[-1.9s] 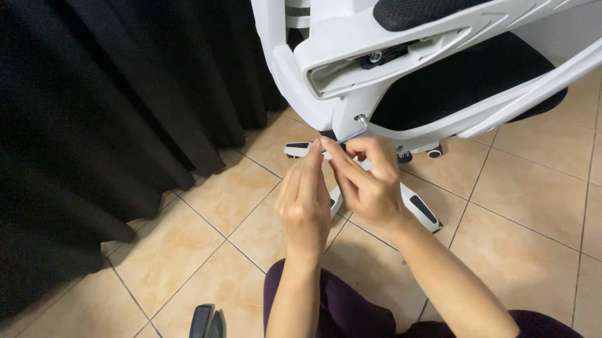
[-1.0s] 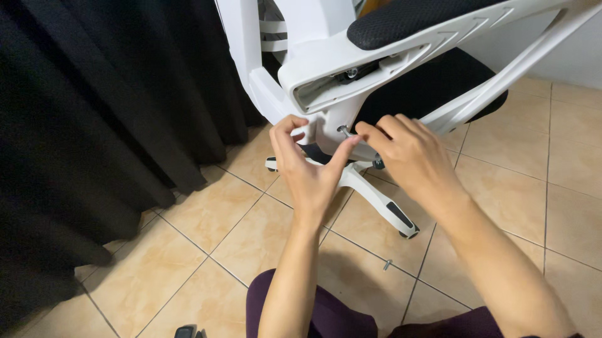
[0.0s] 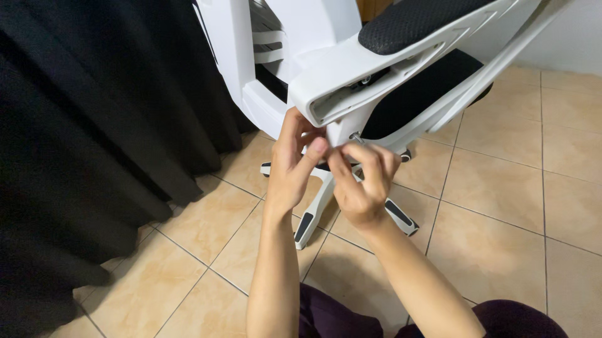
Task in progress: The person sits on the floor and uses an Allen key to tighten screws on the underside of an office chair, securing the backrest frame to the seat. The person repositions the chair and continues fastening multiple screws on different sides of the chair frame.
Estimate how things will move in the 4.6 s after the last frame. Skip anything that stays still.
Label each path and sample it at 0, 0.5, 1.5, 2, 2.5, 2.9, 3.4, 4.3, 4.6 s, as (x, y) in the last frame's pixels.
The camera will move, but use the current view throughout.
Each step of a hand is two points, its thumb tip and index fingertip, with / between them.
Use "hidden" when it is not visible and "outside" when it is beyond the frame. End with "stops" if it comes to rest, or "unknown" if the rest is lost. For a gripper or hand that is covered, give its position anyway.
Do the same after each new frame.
white and black office chair: (367, 94) (367, 93) (370, 83) (371, 81) (371, 81) (367, 83) (360, 90) stops
silver Allen key: (362, 144) (351, 162) (354, 155) (374, 146) (355, 146) (361, 152) (391, 158) (376, 141) (376, 141)
silver screw: (354, 136) (353, 135) (359, 131) (353, 132) (365, 131) (355, 134) (351, 134) stops
left hand: (325, 140)/(319, 111) (324, 141)/(317, 109) (321, 111)/(301, 70) (321, 112)/(300, 72) (323, 113)/(302, 72) (319, 118)/(299, 79) (361, 172)/(357, 156) (366, 150)/(368, 143) (364, 147)/(366, 142)
right hand: (334, 155)/(332, 148) (333, 188)/(356, 168) (323, 174)/(330, 167) (385, 159)/(387, 150) (327, 166)/(331, 156) (365, 175)/(369, 169) (422, 157)/(422, 147) (405, 132)/(402, 128) (403, 134)/(400, 130)

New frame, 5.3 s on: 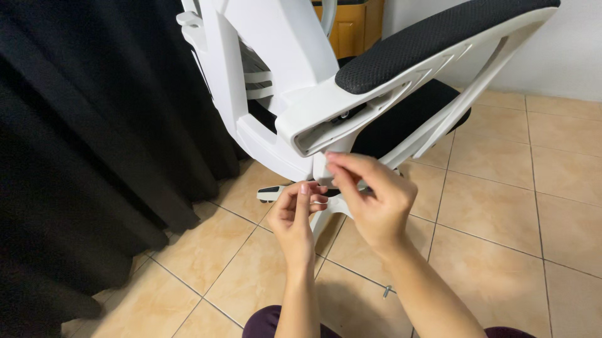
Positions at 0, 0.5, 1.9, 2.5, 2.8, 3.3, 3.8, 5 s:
white and black office chair: (346, 120) (346, 120) (346, 120) (346, 120) (346, 120) (346, 120) (346, 120) (362, 130)
silver Allen key: (331, 164) (342, 184) (359, 158) (396, 208) (401, 250) (415, 271) (399, 269) (394, 274)
silver screw: (338, 163) (338, 163) (343, 164) (355, 197) (364, 241) (380, 294) (374, 297) (374, 305)
left hand: (305, 187)/(314, 183) (303, 180)/(342, 187) (340, 179)/(337, 169) (361, 210)/(349, 197) (371, 249)/(365, 236) (382, 297)/(381, 292) (381, 296)/(373, 295) (363, 186)/(349, 180)
right hand: (335, 165)/(340, 152) (316, 210)/(318, 205) (356, 165)/(358, 155) (388, 207)/(389, 202) (401, 252)/(400, 243) (412, 272)/(408, 267) (396, 271)/(395, 268) (386, 275)/(390, 273)

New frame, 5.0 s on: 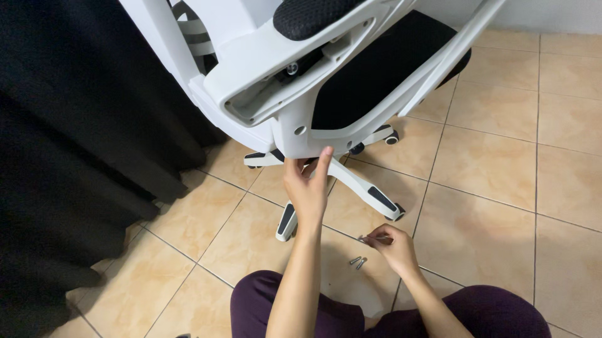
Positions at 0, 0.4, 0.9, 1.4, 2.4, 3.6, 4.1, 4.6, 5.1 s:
white and black office chair: (320, 84) (322, 87) (309, 84) (310, 84) (277, 84) (274, 81) (268, 80) (257, 91) (257, 91)
silver Allen key: (374, 238) (370, 231) (348, 173) (289, 103) (277, 85) (320, 77) (318, 75) (313, 94) (272, 97)
silver screw: (293, 69) (293, 69) (293, 69) (293, 69) (265, 77) (282, 77) (282, 74) (244, 78) (237, 92)
left hand: (327, 150)/(313, 144) (322, 151)/(313, 147) (304, 152)/(297, 145) (310, 160)/(299, 142) (273, 101)/(180, 62) (268, 88)/(186, 62) (271, 94)/(180, 55) (282, 139)/(288, 116) (271, 112)/(297, 100)
right hand: (367, 239)/(371, 238) (371, 235)/(367, 226) (346, 181)/(349, 171) (293, 111)/(297, 101) (293, 100)/(288, 96) (343, 80)/(349, 73) (352, 74)/(351, 67) (322, 101)/(329, 85) (244, 93)/(254, 96)

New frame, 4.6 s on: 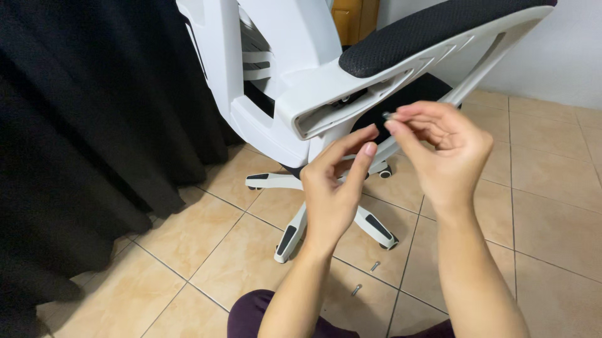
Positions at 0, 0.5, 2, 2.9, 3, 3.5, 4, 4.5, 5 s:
silver Allen key: (390, 116) (357, 116) (370, 125) (367, 125) (368, 124) (370, 126) (372, 123) (366, 124) (366, 126)
silver screw: (344, 100) (337, 109) (333, 109) stops
left hand: (371, 147)/(371, 131) (342, 128)/(363, 121) (356, 118)/(375, 117) (349, 117)/(368, 118) (349, 117)/(369, 118) (358, 120)/(369, 115) (361, 118)/(369, 111) (355, 118)/(365, 109) (353, 118)/(360, 108)
right hand: (396, 122)/(406, 111) (345, 110)/(364, 113) (390, 137)/(395, 125) (386, 134)/(390, 124) (386, 131)/(389, 125) (386, 126)/(391, 128) (386, 122)/(389, 119) (378, 139)/(384, 123) (380, 134)/(374, 138)

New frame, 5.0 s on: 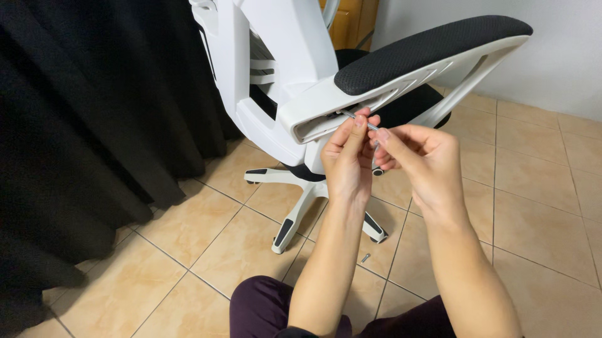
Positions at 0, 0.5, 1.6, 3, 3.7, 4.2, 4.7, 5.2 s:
left hand: (359, 118)/(366, 109) (353, 119)/(367, 111) (363, 119)/(372, 110) (361, 120)/(368, 111) (358, 120)/(365, 113) (361, 116)/(370, 113) (363, 117)/(373, 108) (281, 116)/(278, 116)
right hand: (384, 134)/(378, 137) (388, 138)/(387, 126) (385, 128)/(384, 122) (390, 127)/(382, 138) (376, 147)/(380, 140) (401, 132)/(394, 123) (390, 130)/(391, 122) (390, 136)/(380, 127)

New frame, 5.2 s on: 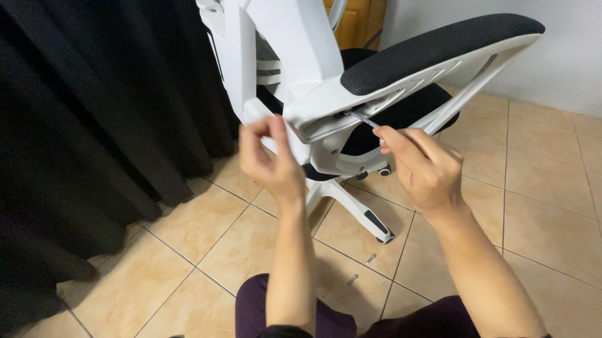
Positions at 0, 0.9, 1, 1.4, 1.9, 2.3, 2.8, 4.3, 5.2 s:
white and black office chair: (345, 111) (346, 107) (344, 107) (350, 108) (351, 113) (352, 113) (360, 144) (320, 106) (281, 121)
silver Allen key: (370, 123) (370, 141) (382, 153) (398, 155) (417, 176) (431, 216) (417, 247) (451, 210) (415, 124)
silver screw: (347, 112) (357, 104) (357, 104) (357, 104) (380, 128) (389, 179) (386, 235) hidden (270, 305)
left hand: (282, 114)/(279, 114) (309, 120)/(274, 54) (303, 121)/(274, 56) (322, 125)/(286, 61) (320, 125)/(267, 75) (324, 126)/(266, 87) (332, 134)/(263, 103) (473, 179)/(434, 107) (240, 122)/(198, 97)
right hand: (391, 132)/(381, 123) (403, 132)/(394, 121) (406, 131)/(397, 123) (361, 124)/(382, 119) (381, 135)/(395, 140) (397, 183)/(416, 199) (392, 235)/(405, 243) (433, 208)/(436, 219) (373, 102)/(398, 66)

